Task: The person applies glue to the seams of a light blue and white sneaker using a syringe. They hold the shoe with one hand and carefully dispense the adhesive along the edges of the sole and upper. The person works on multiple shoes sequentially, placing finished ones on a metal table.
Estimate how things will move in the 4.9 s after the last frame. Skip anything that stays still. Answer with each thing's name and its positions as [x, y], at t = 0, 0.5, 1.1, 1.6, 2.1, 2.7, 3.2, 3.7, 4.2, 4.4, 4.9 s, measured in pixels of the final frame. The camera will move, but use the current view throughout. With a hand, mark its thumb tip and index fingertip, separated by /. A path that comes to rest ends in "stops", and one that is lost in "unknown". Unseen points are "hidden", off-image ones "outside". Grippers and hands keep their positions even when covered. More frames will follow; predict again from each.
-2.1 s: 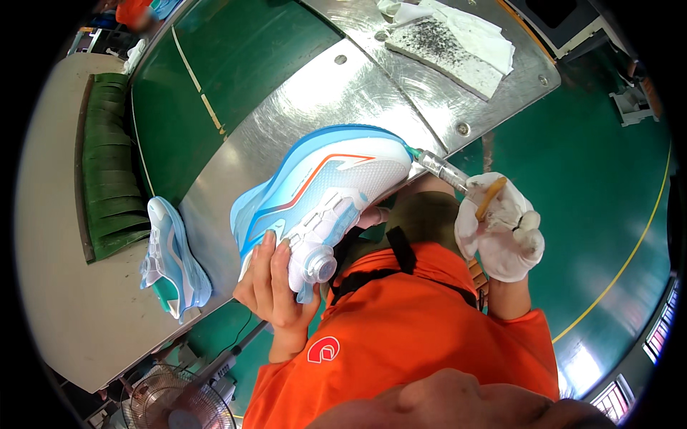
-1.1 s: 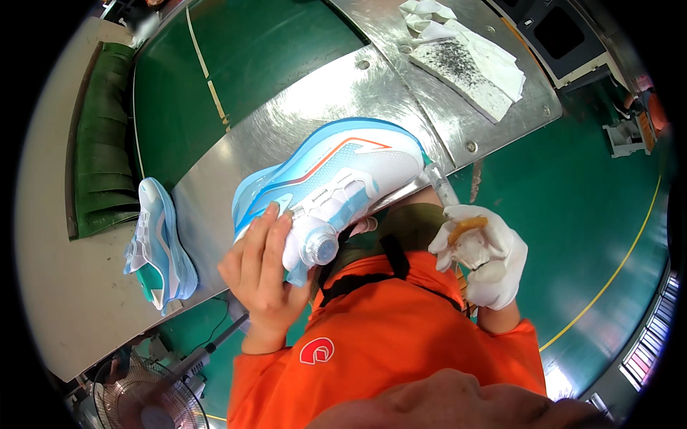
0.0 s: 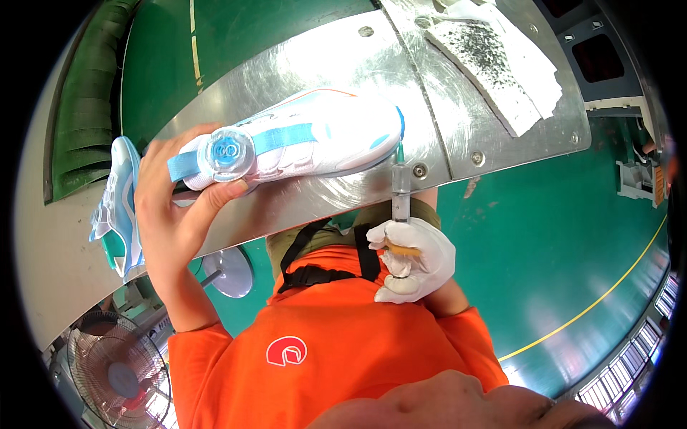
light blue and white sneaker: [290, 139] [287, 189] [290, 185] [290, 176] [289, 173] [290, 176] [289, 184] [286, 175] [289, 178] [291, 166] [281, 146]
glue syringe with green tip: [400, 193] [506, 150] [508, 116] [447, 97] [422, 87] [423, 89] [511, 68] outside [504, 34] [470, 10] [508, 68]
left hand: [243, 186]/[214, 136] [254, 254]/[225, 226] [262, 253]/[231, 228] [256, 247]/[224, 215] [252, 249]/[218, 213] [254, 248]/[223, 215] [267, 250]/[234, 223] [258, 244]/[229, 212] [263, 247]/[232, 219] [253, 239]/[228, 197] [356, 127]/[369, 91]
right hand: [366, 290]/[382, 234] [451, 229]/[500, 174] [405, 193]/[475, 138] [441, 182]/[426, 145] [436, 175]/[414, 145] [441, 171]/[416, 150] [454, 150]/[481, 93] [391, 72]/[389, 22] [448, 103]/[466, 50] [422, 92]/[437, 41] [441, 110]/[484, 73]

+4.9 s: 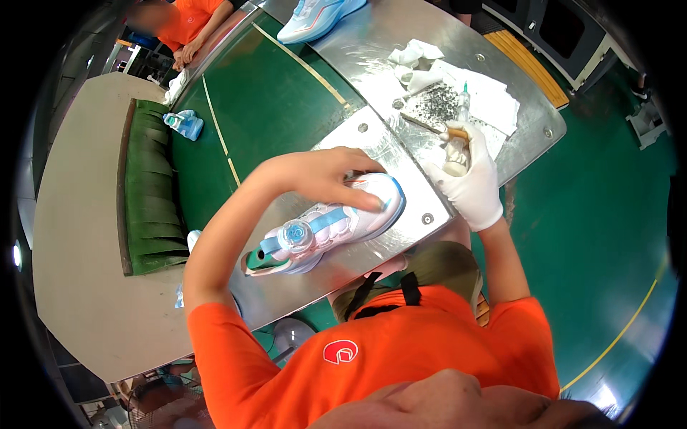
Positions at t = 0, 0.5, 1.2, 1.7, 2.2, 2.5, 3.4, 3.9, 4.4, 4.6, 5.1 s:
light blue and white sneaker: [327, 225] [275, 235] [284, 256] [272, 264] [267, 251] [276, 246] [293, 244] [306, 239] [305, 239] [303, 239] [300, 242]
glue syringe with green tip: [463, 113] [447, 122] [293, 211] [258, 225] [240, 226] [257, 222] [308, 243] [347, 246] [367, 243] stops
left hand: [372, 202]/[378, 171] [282, 208]/[278, 152] [245, 218]/[244, 160] [234, 232]/[231, 177] [206, 229]/[210, 198] [209, 227]/[217, 201] [210, 222]/[219, 200] [217, 217]/[224, 202] [219, 217]/[235, 207] [218, 216]/[233, 208] [217, 218]/[237, 214]
right hand: [428, 169]/[448, 126] [439, 175]/[451, 134] [486, 364]/[342, 195] [388, 381]/[308, 216] [283, 278]/[270, 218] [289, 272]/[285, 214] [335, 245]/[338, 245] [417, 296]/[371, 249] [462, 311]/[384, 250] [453, 312]/[387, 254] [437, 299]/[388, 254]

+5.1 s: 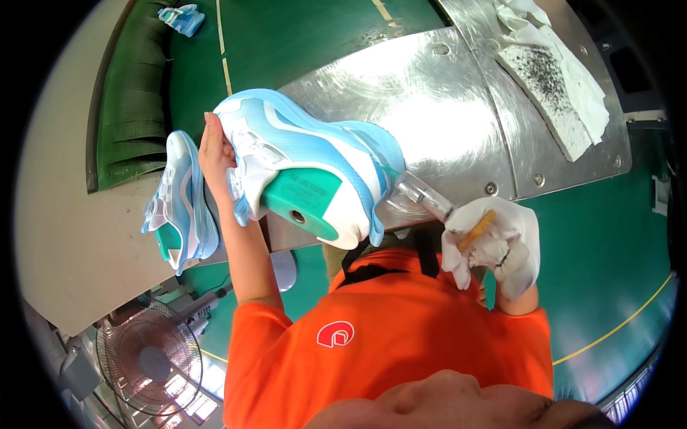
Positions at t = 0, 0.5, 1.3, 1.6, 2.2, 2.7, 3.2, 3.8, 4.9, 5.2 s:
light blue and white sneaker: [309, 164] [298, 156] [299, 193] [306, 205] [317, 211] [325, 212] [327, 211] [308, 186] [337, 202] [338, 201]
glue syringe with green tip: [425, 197] [427, 183] [417, 186] [410, 188] [409, 187] [410, 206] [406, 223] [544, 96] [448, 232] [439, 230]
left hand: [205, 120]/[234, 116] [214, 112]/[234, 115] [232, 233]/[241, 220] [253, 265]/[276, 259] [274, 283]/[297, 279] [280, 286]/[303, 279] [290, 281]/[287, 261] [310, 130]/[319, 97] [354, 262]/[351, 219] [352, 262]/[349, 219]
right hand: [485, 297]/[444, 221] [485, 278]/[447, 206] [461, 288]/[433, 211] [473, 310]/[422, 215] [450, 266]/[420, 207] [426, 318]/[411, 235] [415, 324]/[405, 248] [519, 153]/[539, 104] [558, 311]/[495, 265] [545, 304]/[480, 254]

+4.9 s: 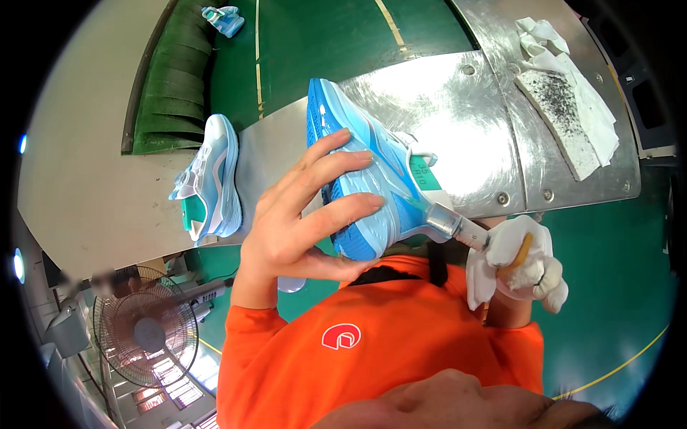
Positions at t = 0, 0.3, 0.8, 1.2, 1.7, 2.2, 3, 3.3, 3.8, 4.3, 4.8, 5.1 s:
light blue and white sneaker: [367, 172] [368, 171] [369, 169] [369, 172] [368, 171] [291, 130] [271, 11] [270, 18] stops
glue syringe with green tip: [458, 227] [450, 224] [452, 223] [461, 229] [471, 232] [558, 134] [557, 144] [547, 142] [547, 128] [536, 113] [537, 118] [360, 145]
light blue and white sneaker: hidden hidden hidden hidden hidden outside outside outside outside [307, 146] [304, 182] [295, 193]
left hand: [370, 246]/[375, 200] [369, 246]/[373, 199] [371, 246]/[375, 200] [370, 244]/[374, 198] [371, 239]/[376, 197] [284, 188]/[239, 105] [268, 40]/[263, 46] outside outside [351, 186]/[318, 163] [326, 214]/[312, 178] [309, 227]/[303, 216]
right hand: [558, 315]/[499, 259] [545, 305]/[486, 249] [518, 282]/[480, 246] [528, 271]/[485, 254] [556, 299]/[536, 288] [544, 218]/[553, 150] [491, 168]/[533, 146] [485, 167]/[524, 145] [487, 150]/[526, 126] [498, 147]/[533, 121] [522, 155]/[529, 136] [427, 154]/[401, 146]

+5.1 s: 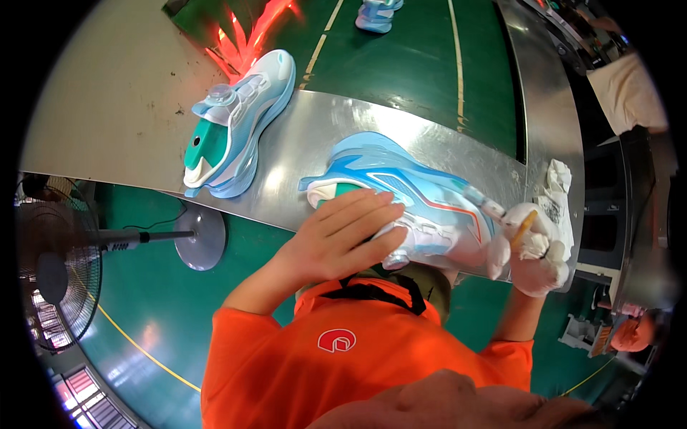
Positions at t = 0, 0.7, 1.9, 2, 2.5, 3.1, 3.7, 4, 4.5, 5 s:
glue syringe with green tip: [486, 205] [417, 165] [437, 172] [438, 173] [453, 178] [482, 198] [512, 230] [515, 235] [511, 254] [513, 266]
light blue and white sneaker: [397, 204] [386, 180] [388, 195] [387, 196] [395, 198] [406, 203] [413, 209] [416, 213] [422, 216] [423, 216]
left hand: [377, 238]/[398, 230] [408, 229]/[418, 212] [390, 236]/[401, 230] [389, 237]/[401, 231] [386, 239]/[396, 233] [380, 241]/[394, 229] [363, 249]/[382, 223] [366, 259]/[379, 231] [372, 260]/[388, 234] [378, 257]/[394, 236]
right hand: [557, 249]/[503, 219] [528, 190]/[442, 173] [532, 186]/[461, 181] [532, 187]/[464, 181] [548, 187]/[477, 189] [549, 215]/[500, 208] [583, 260]/[516, 242] [572, 278]/[515, 246] [550, 305]/[510, 265] [545, 322]/[513, 274]

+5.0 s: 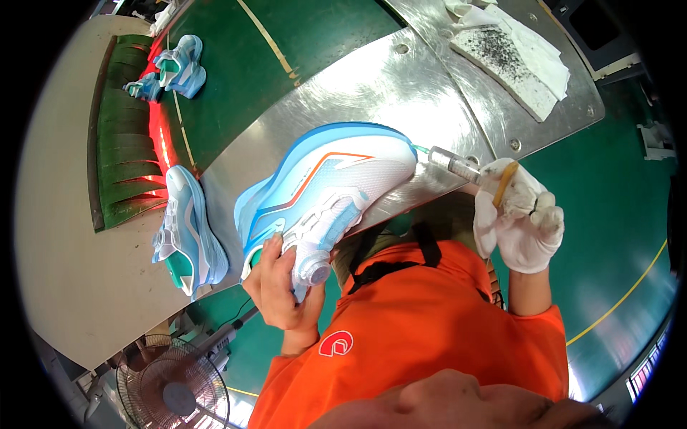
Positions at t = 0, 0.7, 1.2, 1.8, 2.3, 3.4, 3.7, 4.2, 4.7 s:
glue syringe with green tip: [457, 166] [436, 175] [426, 166] [414, 179] [418, 175] [176, 191] [201, 180] [226, 177] [249, 192]
light blue and white sneaker: [320, 196] [314, 191] [316, 162] [311, 153] [300, 168] [244, 201] [244, 199] [248, 198] [258, 196]
left hand: [321, 257]/[289, 246] [312, 252]/[284, 235] [298, 215]/[256, 185] [279, 211]/[262, 139] [388, 151]/[389, 128] [165, 204]/[172, 173] [168, 200]/[178, 171] [169, 201]/[181, 180] [170, 201]/[181, 182]
right hand: [563, 220]/[480, 170] [468, 280]/[449, 195] [434, 276]/[428, 195] [416, 273]/[410, 216] [429, 275]/[418, 213] [185, 222]/[208, 170] [217, 214]/[228, 169] [230, 194]/[260, 164] [228, 189]/[292, 178]

